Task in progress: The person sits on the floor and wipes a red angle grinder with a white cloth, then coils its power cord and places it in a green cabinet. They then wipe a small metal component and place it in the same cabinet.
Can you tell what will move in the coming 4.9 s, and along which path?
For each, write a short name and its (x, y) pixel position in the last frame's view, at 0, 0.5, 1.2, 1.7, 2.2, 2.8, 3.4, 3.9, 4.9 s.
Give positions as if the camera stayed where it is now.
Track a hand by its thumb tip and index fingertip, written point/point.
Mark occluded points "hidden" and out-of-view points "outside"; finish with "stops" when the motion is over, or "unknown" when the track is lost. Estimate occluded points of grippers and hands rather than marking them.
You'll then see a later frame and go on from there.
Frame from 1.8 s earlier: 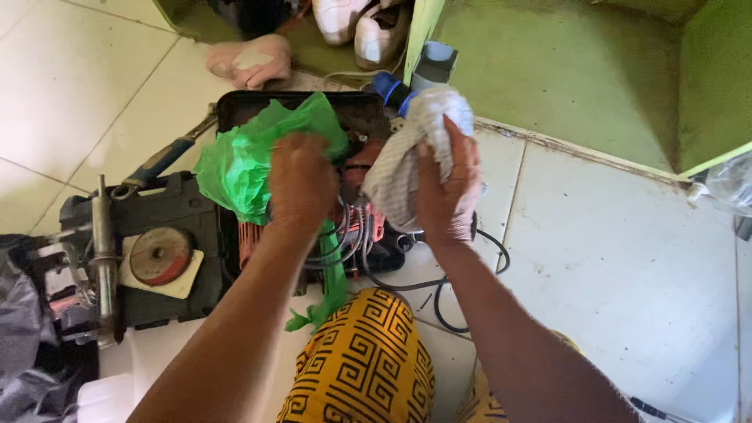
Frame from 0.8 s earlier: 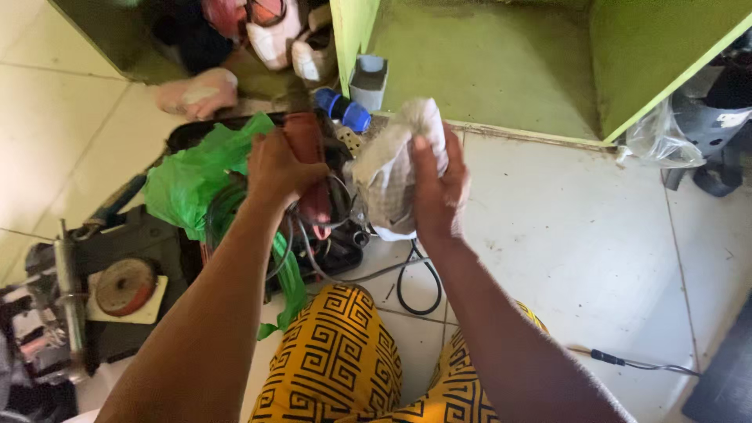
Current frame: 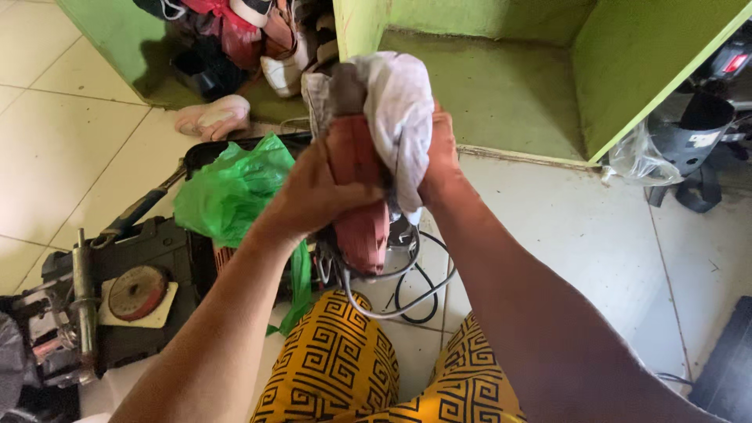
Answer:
red corded power drill: (356, 176) (351, 170) (341, 149) (316, 162) (329, 154) (351, 109) (339, 126) (364, 145) (375, 154)
white striped cloth: (397, 118) (381, 132) (367, 136) (429, 104) (378, 171) (395, 146) (411, 102) (419, 98) (452, 160)
thin grey coiled cable: (382, 282) (390, 279) (385, 269) (384, 257) (372, 278) (410, 271) (404, 236) (406, 218) (430, 248)
left hand: (378, 193)/(375, 138) (380, 174)/(350, 112) (339, 107)/(344, 85) (280, 92)/(306, 103) (304, 102)/(335, 110) (344, 72)/(347, 72) (317, 92)/(336, 99) (315, 111)/(338, 111) (333, 108)/(371, 121)
right hand: (397, 98)/(375, 89) (380, 132)/(382, 108) (366, 142)/(362, 120) (439, 83)/(435, 91) (382, 170)/(378, 154) (369, 204)/(416, 122) (366, 169)/(412, 110) (437, 125)/(456, 96) (434, 186)/(435, 149)

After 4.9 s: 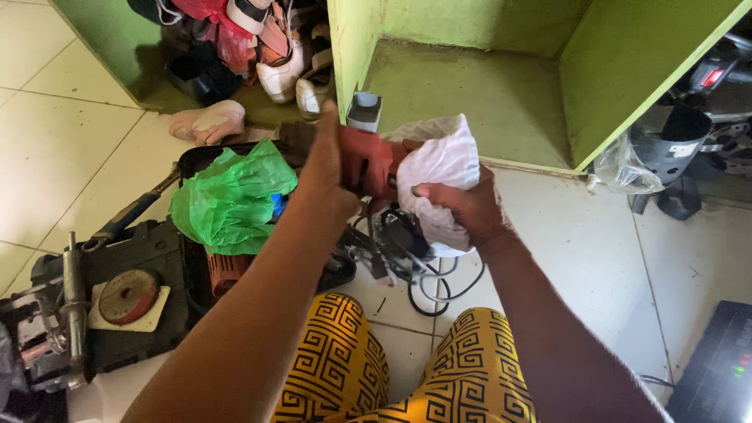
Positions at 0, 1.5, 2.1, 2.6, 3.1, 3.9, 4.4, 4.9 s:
red corded power drill: (367, 162) (474, 97) (458, 100) (429, 89) (340, 98) (328, 145) (297, 139) (295, 163)
white striped cloth: (439, 170) (514, 158) (500, 159) (490, 134) (566, 138) (441, 254) (500, 249) (500, 249)
thin grey coiled cable: (417, 253) (406, 210) (424, 211) (432, 231) (407, 167) (378, 207) (380, 219) (385, 215)
left hand: (328, 117)/(363, 131) (367, 184)/(365, 187) (416, 109)/(414, 116) (442, 71)/(440, 85) (283, 49)/(342, 57) (293, 123)/(326, 123) (254, 118)/(289, 120) (250, 139)/(289, 145)
right hand: (422, 194)/(424, 160) (526, 152)/(508, 139) (506, 150)/(503, 140) (471, 138)/(479, 120) (515, 114)/(524, 120) (419, 267)/(451, 243) (433, 236)/(460, 232) (440, 224)/(442, 226)

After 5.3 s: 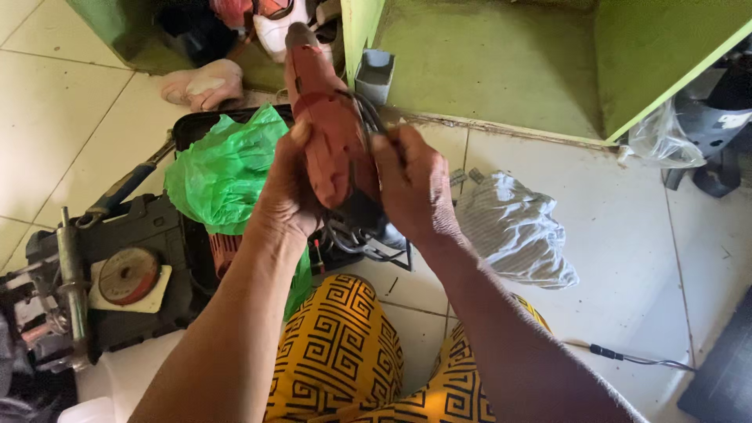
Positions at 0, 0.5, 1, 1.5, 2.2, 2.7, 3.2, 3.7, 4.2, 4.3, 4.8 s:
red corded power drill: (333, 141) (341, 139) (341, 143) (377, 151) (385, 123) (393, 128) (470, 71) (549, 15) outside outside outside
thin grey coiled cable: (376, 235) (389, 233) hidden hidden hidden hidden (432, 230) (347, 285) stops
left hand: (298, 130)/(333, 119) (302, 136)/(343, 113) (293, 134)/(345, 113) (350, 153)/(396, 113) (356, 86)/(390, 79) (359, 80)/(389, 83) (388, 90)/(410, 113) (436, 92)/(424, 72) (506, 144)/(476, 57) (513, 140)/(482, 40) (396, 98)/(412, 59)
right hand: (384, 146)/(381, 150) (412, 124)/(395, 140) (397, 155)/(379, 149) (423, 180)/(411, 180) (426, 161)/(432, 127) (381, 204)/(446, 136) (457, 134)/(503, 68) (530, 55)/outside outside outside (450, 84)/(430, 23)

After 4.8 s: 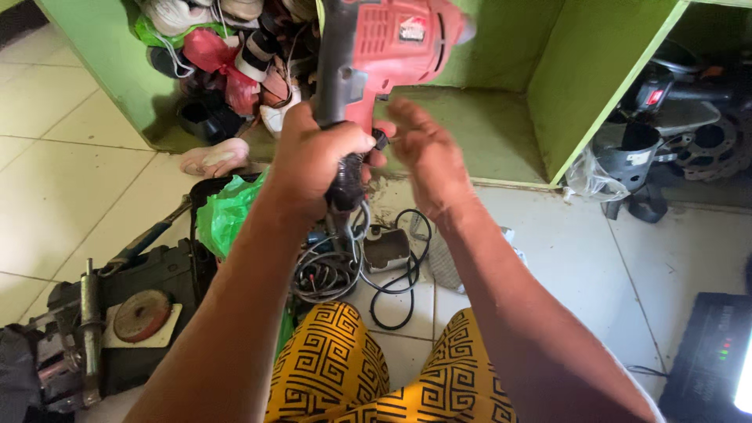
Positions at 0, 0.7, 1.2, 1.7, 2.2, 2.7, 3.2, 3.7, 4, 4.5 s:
red corded power drill: (370, 59) (351, 81) (326, 127) (337, 192) (382, 174) (359, 148) (342, 135) (351, 176) (358, 140) (332, 124)
thin grey coiled cable: (335, 264) (335, 264) (373, 259) (370, 268) (368, 283) (384, 276) (417, 277) (426, 252) (396, 249) (380, 284)
left hand: (362, 139)/(371, 119) (330, 153)/(352, 129) (286, 190)/(313, 160) (256, 251)/(307, 209) (318, 237)/(351, 206) (325, 203)/(344, 190) (308, 187)/(331, 171) (267, 232)/(316, 193) (284, 228)/(327, 180) (306, 191)/(331, 182)
right hand: (402, 139)/(385, 103) (413, 127)/(424, 135) (444, 131)/(442, 121) (447, 147)/(441, 128) (381, 197)/(372, 199) (392, 205)/(395, 211) (447, 149)/(439, 148) (442, 129)/(432, 115) (394, 142)/(383, 144) (379, 235)/(372, 231)

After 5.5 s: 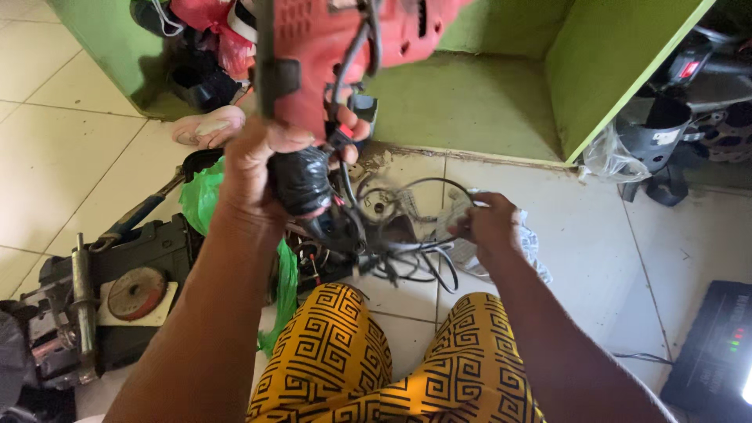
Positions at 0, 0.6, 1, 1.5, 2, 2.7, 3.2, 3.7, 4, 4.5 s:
red corded power drill: (329, 47) (301, 51) (323, 63) (374, 155) (423, 165) (384, 105) (326, 96) (343, 162) (388, 167) (353, 122)
thin grey coiled cable: (411, 235) (398, 253) (436, 278) (462, 276) (466, 270) (447, 267) (502, 267) (503, 250) (482, 252) (482, 252)
left hand: (299, 135)/(333, 102) (289, 114)/(321, 73) (294, 142)/(317, 114) (290, 220)/(337, 189) (304, 262)/(365, 180) (342, 176)/(369, 159) (286, 165)/(313, 136) (266, 238)/(310, 192) (279, 263)/(341, 188) (320, 194)/(344, 179)
right hand: (471, 210)/(470, 196) (397, 237)/(391, 229) (530, 162)/(531, 179) (516, 45)/(523, 47) (456, 76)/(457, 89) (408, 197)/(410, 203) (489, 204)/(496, 215) (502, 58)/(498, 35) (435, 96)/(419, 82) (395, 230)/(401, 222)

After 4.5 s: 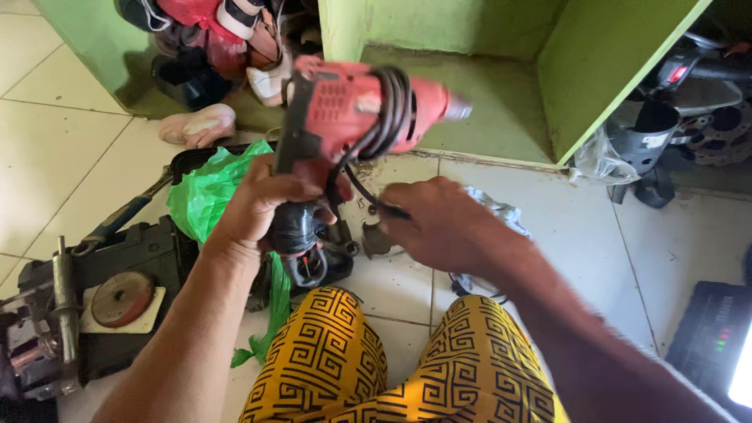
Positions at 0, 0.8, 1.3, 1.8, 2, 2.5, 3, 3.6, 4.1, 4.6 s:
red corded power drill: (347, 118) (405, 200) (360, 98) (365, 139) (369, 143) (376, 128) (377, 129) (408, 155) (453, 121) (486, 110)
left hand: (312, 191)/(337, 175) (295, 272)/(363, 212) (309, 189)/(342, 172) (343, 208)/(355, 188) (348, 209)/(361, 187) (369, 201)/(355, 170) (372, 199)/(361, 162) (383, 192)/(384, 170) (417, 177)/(432, 123) (473, 139)/(481, 113)
right hand: (389, 228)/(395, 220) (448, 106)/(435, 100) (366, 203)/(354, 223) (390, 227)/(385, 232) (408, 198)/(402, 189) (427, 145)/(418, 148) (374, 172)/(376, 157) (407, 166)/(384, 166) (451, 139)/(431, 137) (487, 126)/(474, 129)

